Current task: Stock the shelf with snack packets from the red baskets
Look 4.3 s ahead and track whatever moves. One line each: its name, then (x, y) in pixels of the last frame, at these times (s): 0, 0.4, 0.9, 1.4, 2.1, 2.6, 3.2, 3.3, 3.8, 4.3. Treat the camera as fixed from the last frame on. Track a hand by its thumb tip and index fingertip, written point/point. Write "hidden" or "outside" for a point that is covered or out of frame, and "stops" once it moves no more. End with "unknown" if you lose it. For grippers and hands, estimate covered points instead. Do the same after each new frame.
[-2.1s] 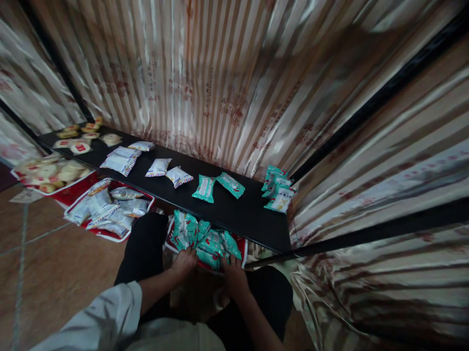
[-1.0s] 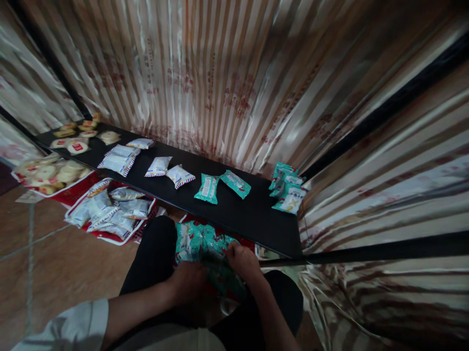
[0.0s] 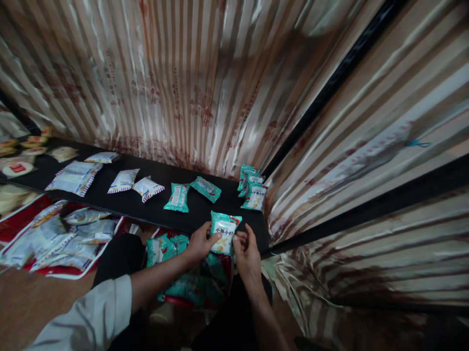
teal snack packet: (224, 232) (250, 211) (260, 209) stops
teal snack packet: hidden hidden hidden hidden hidden (204, 259) (223, 261) (224, 260) (236, 230) (266, 222)
left hand: (220, 235)/(218, 228) (249, 214)/(245, 203) (260, 211)/(252, 201) (259, 212)/(253, 202) (206, 257)/(214, 256) (199, 270)/(207, 269) (209, 259)/(205, 243) (214, 258)/(210, 242) (228, 236)/(227, 228) (259, 227)/(257, 220)
right hand: (237, 236)/(246, 225) (250, 231)/(258, 220) (257, 225)/(266, 216) (257, 227)/(265, 214) (225, 256)/(221, 250) (219, 267)/(215, 257) (231, 264)/(229, 251) (234, 264)/(231, 251) (243, 246)/(252, 233) (254, 245)/(265, 233)

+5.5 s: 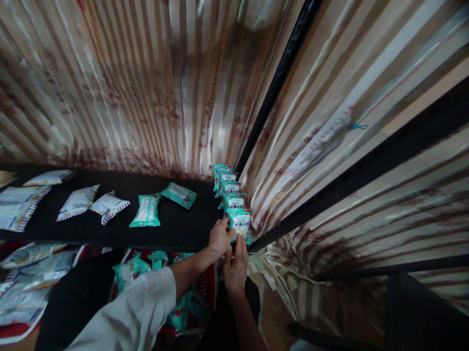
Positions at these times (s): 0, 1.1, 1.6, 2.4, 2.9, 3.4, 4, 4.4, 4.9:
teal snack packet: (179, 195) (179, 195) (181, 192) (196, 178) (203, 175) (206, 175) (201, 171) stops
teal snack packet: (147, 210) (147, 210) (147, 210) (147, 210) (147, 210) (147, 210) (147, 210) (153, 210) (162, 203)
left hand: (232, 230)/(230, 220) (188, 213)/(188, 206) (184, 197)/(191, 192) (190, 171)/(192, 171) (198, 176)/(199, 173) (201, 175)/(200, 174) (193, 185)/(195, 179) (144, 210)/(143, 203) (157, 211)/(158, 201)
right hand: (229, 247)/(238, 234) (201, 235)/(203, 222) (201, 206)/(204, 197) (203, 183)/(204, 182) (205, 185)/(208, 178) (205, 192)/(206, 181) (199, 189)/(201, 180) (166, 202)/(164, 198) (168, 200)/(166, 204)

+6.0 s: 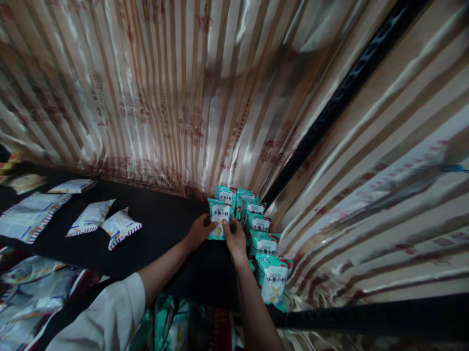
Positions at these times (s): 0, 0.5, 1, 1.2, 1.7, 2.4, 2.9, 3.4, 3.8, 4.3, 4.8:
teal snack packet: (219, 218) (228, 210) (229, 206) (230, 206) (227, 207) stops
teal snack packet: hidden hidden hidden hidden hidden hidden (157, 345) outside (166, 348) (190, 308) (219, 242)
left hand: (216, 223)/(215, 218) (224, 215)/(219, 210) (225, 212)/(220, 204) (224, 212)/(219, 205) (222, 215)/(217, 209) (138, 329)/(150, 320) (144, 344)/(161, 318) outside/(171, 312) (167, 324)/(174, 303) (188, 280)/(191, 280) (217, 245)/(213, 234)
right hand: (226, 221)/(229, 219) (228, 226)/(230, 215) (227, 226)/(231, 212) (227, 227)/(231, 212) (229, 231)/(231, 213) (159, 329)/(162, 321) (169, 333)/(171, 344) (187, 313)/(195, 317) (196, 318)/(199, 318) (198, 324)/(198, 297) (226, 255)/(231, 241)

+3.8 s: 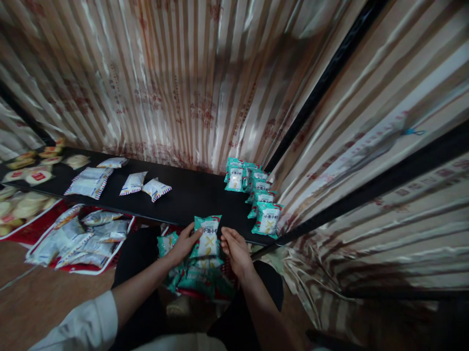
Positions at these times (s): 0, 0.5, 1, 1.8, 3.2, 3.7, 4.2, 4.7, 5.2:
teal snack packet: (207, 237) (217, 222) (231, 196) (240, 183) stops
teal snack packet: hidden hidden hidden hidden hidden (183, 252) (203, 247) (211, 241) (228, 218)
left hand: (205, 230)/(205, 225) (214, 210)/(215, 215) (231, 198)/(227, 192) (239, 186)/(234, 177) (189, 228)/(195, 227) (174, 253)/(181, 243) (192, 254)/(192, 246) (205, 246)/(205, 245) (225, 222)/(222, 218)
right hand: (221, 228)/(222, 232) (223, 229)/(221, 223) (237, 205)/(241, 197) (239, 199)/(244, 189) (197, 239)/(197, 232) (190, 253)/(189, 244) (208, 235)/(208, 242) (222, 223)/(220, 224) (232, 225)/(232, 221)

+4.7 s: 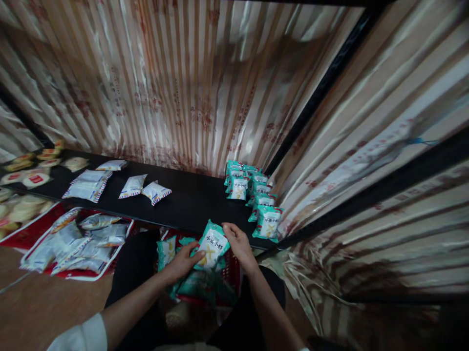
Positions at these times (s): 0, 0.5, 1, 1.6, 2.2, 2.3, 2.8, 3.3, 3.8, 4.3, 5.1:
teal snack packet: (212, 246) (228, 221) (239, 202) (241, 197) stops
teal snack packet: hidden hidden hidden hidden hidden hidden hidden (182, 265) (183, 267) (199, 264) (236, 219)
left hand: (206, 251)/(206, 250) (226, 226)/(223, 222) (235, 208)/(234, 203) (237, 202)/(234, 200) (236, 201)/(233, 199) (234, 202)/(231, 198) (206, 243)/(212, 242) (178, 297)/(186, 269) (177, 282)/(179, 259) (185, 270)/(207, 249) (229, 224)/(221, 205)
right hand: (223, 227)/(221, 228) (233, 229)/(233, 224) unknown

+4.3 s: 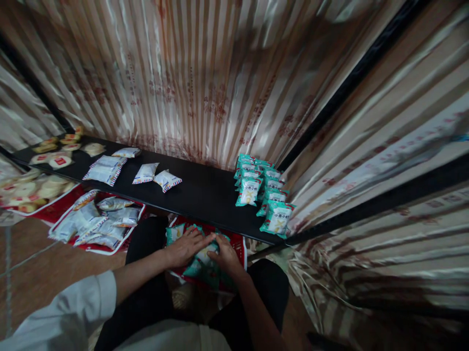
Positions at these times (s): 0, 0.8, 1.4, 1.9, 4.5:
teal snack packet: (206, 251) (245, 212) (252, 200) (252, 200) (256, 202)
left hand: (193, 254)/(215, 237) (238, 216)/(230, 197) (250, 202)/(245, 196) (251, 204)/(246, 197) (245, 171)/(247, 169)
right hand: (211, 253)/(210, 234) (247, 221)/(249, 213) (253, 215)/(261, 207) (250, 220)/(258, 210) (249, 216)/(263, 210)

